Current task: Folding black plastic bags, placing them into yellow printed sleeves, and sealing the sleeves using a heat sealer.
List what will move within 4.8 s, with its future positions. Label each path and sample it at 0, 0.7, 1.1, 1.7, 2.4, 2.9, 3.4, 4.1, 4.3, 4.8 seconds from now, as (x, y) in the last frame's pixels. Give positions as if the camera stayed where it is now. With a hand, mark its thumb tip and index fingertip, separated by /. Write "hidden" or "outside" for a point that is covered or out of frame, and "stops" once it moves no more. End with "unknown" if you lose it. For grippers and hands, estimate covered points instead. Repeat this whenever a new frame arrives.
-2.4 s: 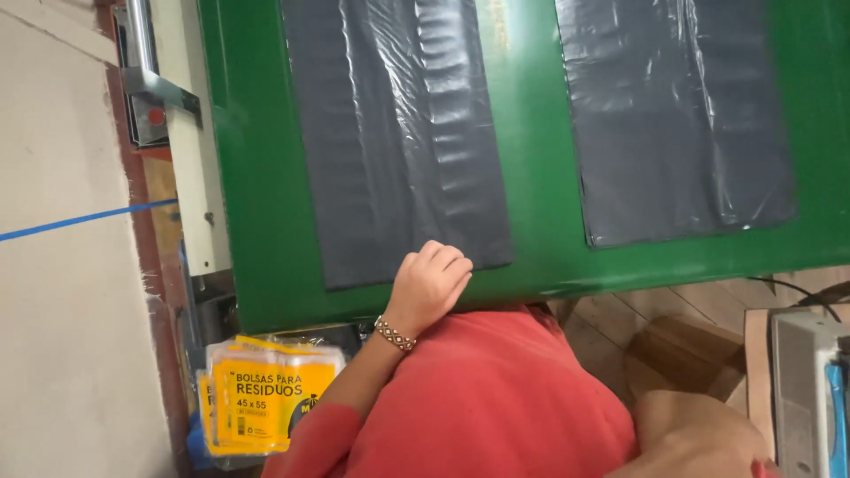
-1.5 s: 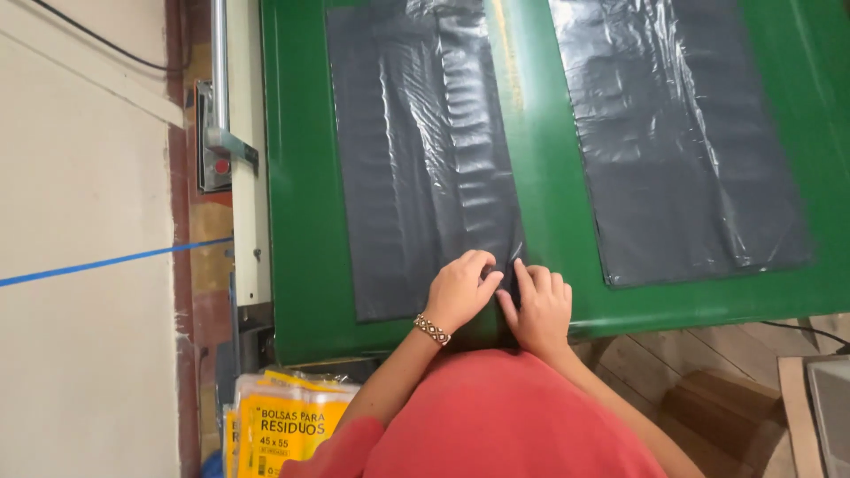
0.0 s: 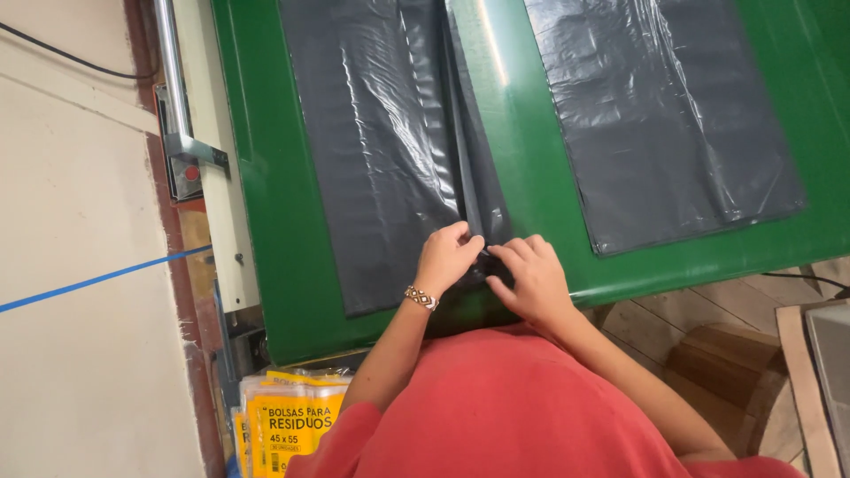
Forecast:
left hand: (481, 241)/(475, 252) (478, 242)/(471, 252) (473, 230)/(465, 239) (459, 216)/(456, 222) (468, 202)/(467, 216) (481, 179)/(466, 147) (490, 182)/(468, 143) (488, 208)/(473, 169) (496, 259)/(482, 216) (481, 303)/(464, 252)
right hand: (492, 280)/(491, 250) (488, 214)/(492, 207) (487, 228)/(499, 216) (496, 221)/(511, 216) (472, 252)/(483, 219) (486, 250)/(485, 238) (492, 247)/(491, 253) (528, 244)/(533, 228) (524, 234)/(523, 231) (484, 254)/(504, 217)

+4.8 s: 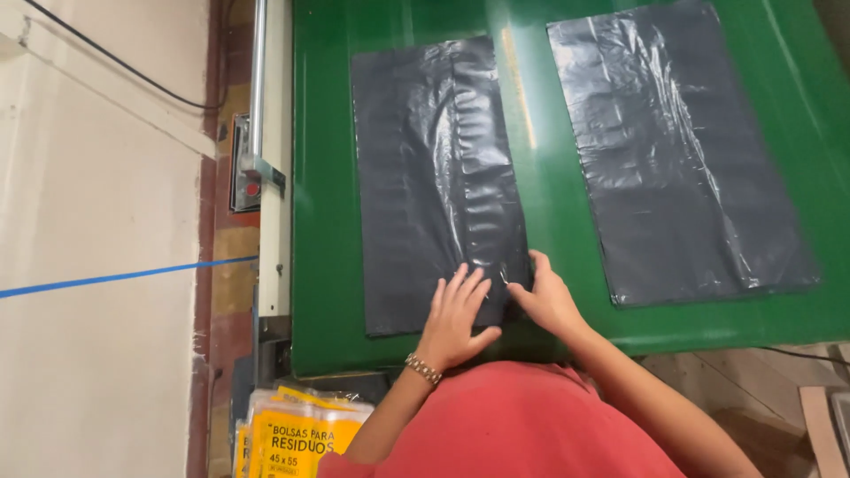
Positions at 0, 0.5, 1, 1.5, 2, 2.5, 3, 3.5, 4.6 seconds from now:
black plastic bag stack: (438, 183) (453, 219) (450, 221) (452, 221) (455, 255) (444, 256) (476, 282) (443, 281) (443, 284)
left hand: (501, 331)/(489, 282) (398, 337)/(397, 331) (387, 236)/(379, 231) (376, 241)/(375, 241) (361, 233)/(361, 231) (436, 297)/(412, 249) (465, 311)/(464, 320) (411, 269)/(396, 251) (748, 244)/(720, 200)
right hand: (507, 287)/(527, 255) (552, 313)/(541, 307) (505, 155)/(511, 135) (474, 133)/(479, 122) (519, 289)/(509, 271) (465, 252)/(481, 203) (482, 352)/(461, 340) (667, 271)/(670, 257) (745, 249)/(769, 246)

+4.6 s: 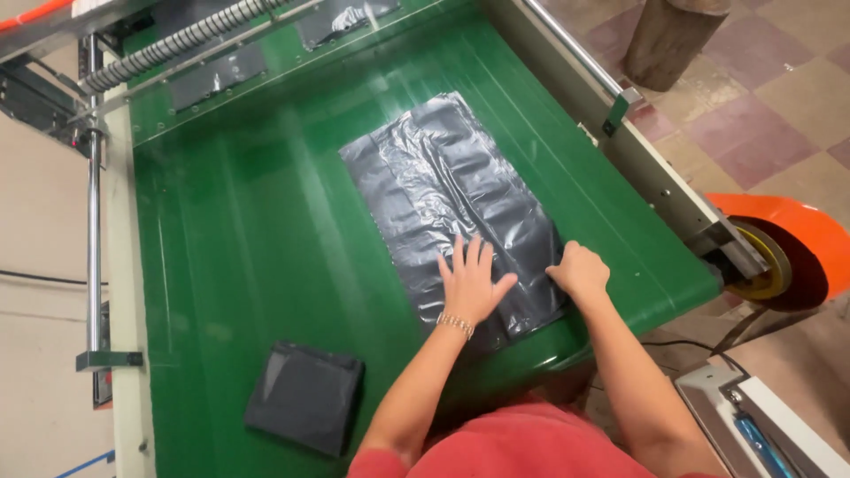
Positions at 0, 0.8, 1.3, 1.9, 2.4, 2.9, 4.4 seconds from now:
black plastic bag stack: (454, 219) (461, 217) (452, 227) (453, 231) (472, 257) (469, 260) (486, 277)
left hand: (517, 277)/(489, 246) (494, 351)/(474, 319) (394, 263)/(390, 265) (392, 257)/(389, 257) (394, 254)/(389, 261) (371, 256)/(368, 249) (437, 264)/(437, 283)
right hand: (552, 270)/(571, 260) (552, 251)/(563, 213) (551, 192)/(530, 218) (468, 169)/(497, 148) (497, 204)/(490, 190) (557, 229)/(536, 228) (526, 290)/(517, 290)

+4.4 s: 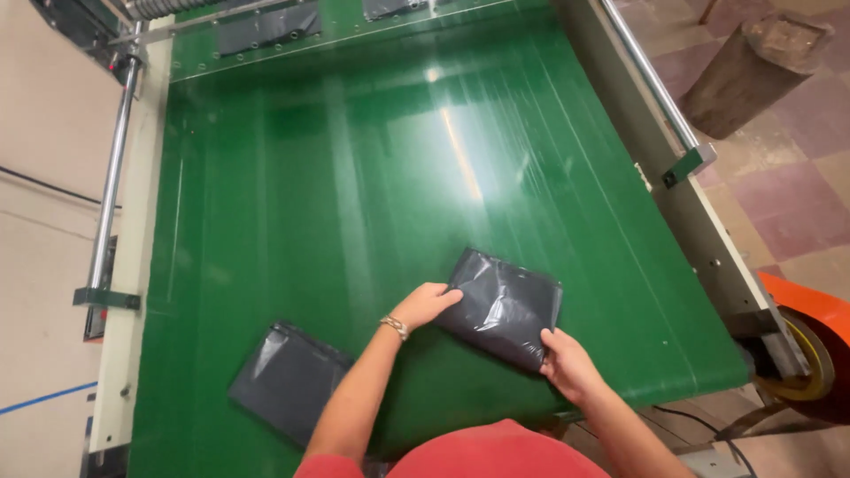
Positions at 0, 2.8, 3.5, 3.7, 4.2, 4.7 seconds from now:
black plastic bag stack: (502, 308) (493, 313) (515, 407) (543, 413) (499, 387) (453, 402)
yellow printed sleeve: hidden outside (404, 272) (436, 276) (411, 274) (425, 287)
left hand: (456, 286)/(451, 305) outside (432, 314)/(429, 315) (461, 344)/(448, 324) (451, 323)/(444, 323) (464, 332)/(459, 333)
right hand: (541, 333)/(531, 329) (495, 302)/(499, 296) (539, 394)/(532, 374) (571, 403)/(567, 383) (529, 382)/(528, 365) (470, 373)/(470, 349)

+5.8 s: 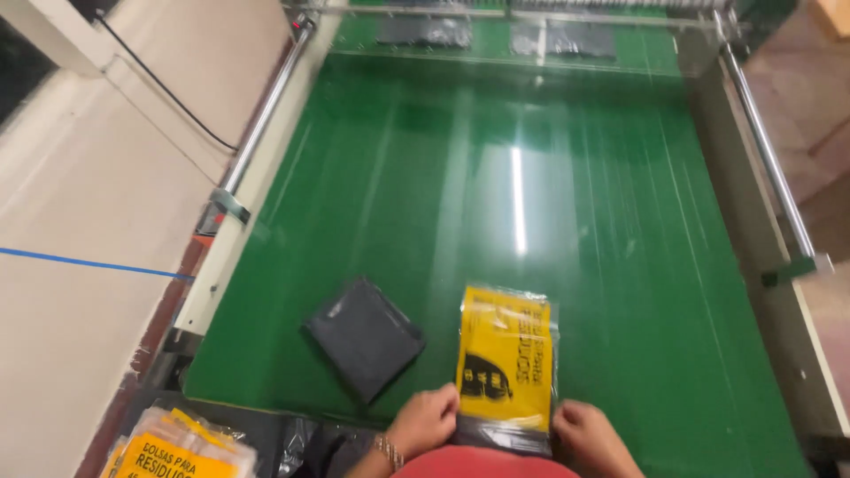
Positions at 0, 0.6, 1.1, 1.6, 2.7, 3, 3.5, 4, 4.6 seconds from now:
black plastic bag stack: (364, 337) (364, 337) (364, 337) (364, 337) (359, 332) (355, 335) (363, 353) (335, 378) outside
yellow printed sleeve: (506, 361) (522, 291) (527, 337) stops
yellow printed sleeve: (175, 459) (175, 459) (175, 459) (175, 459) outside outside outside outside (77, 434)
left hand: (448, 415)/(451, 411) (450, 337)/(436, 334) (240, 251)/(215, 244) (250, 228)/(224, 214) outside outside outside outside outside
right hand: (553, 419)/(565, 433) (581, 285)/(581, 292) unknown

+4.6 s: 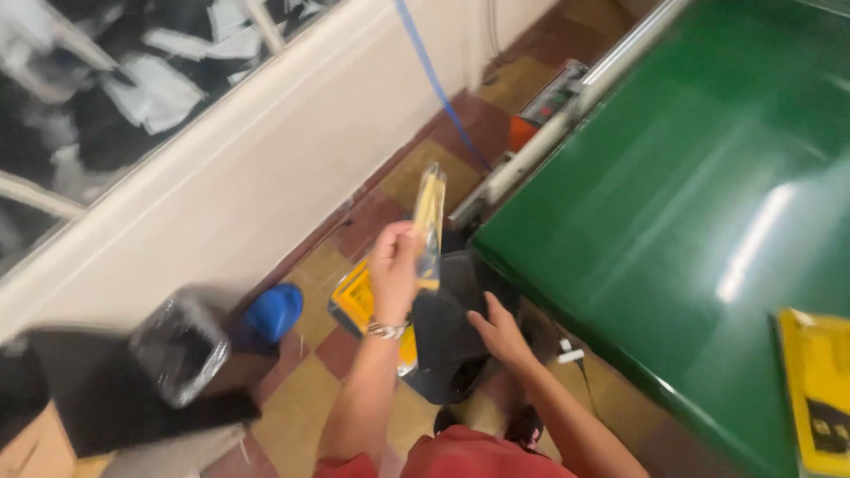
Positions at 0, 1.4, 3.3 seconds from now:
black plastic bag stack: (452, 319) (673, 355) hidden
yellow printed sleeve: (428, 228) (612, 245) hidden
left hand: (412, 236)/(417, 230) (677, 302)/(674, 300) (246, 414)/(244, 417)
right hand: (476, 318)/(489, 298) (659, 349)/(659, 340) (420, 324)/(429, 320)

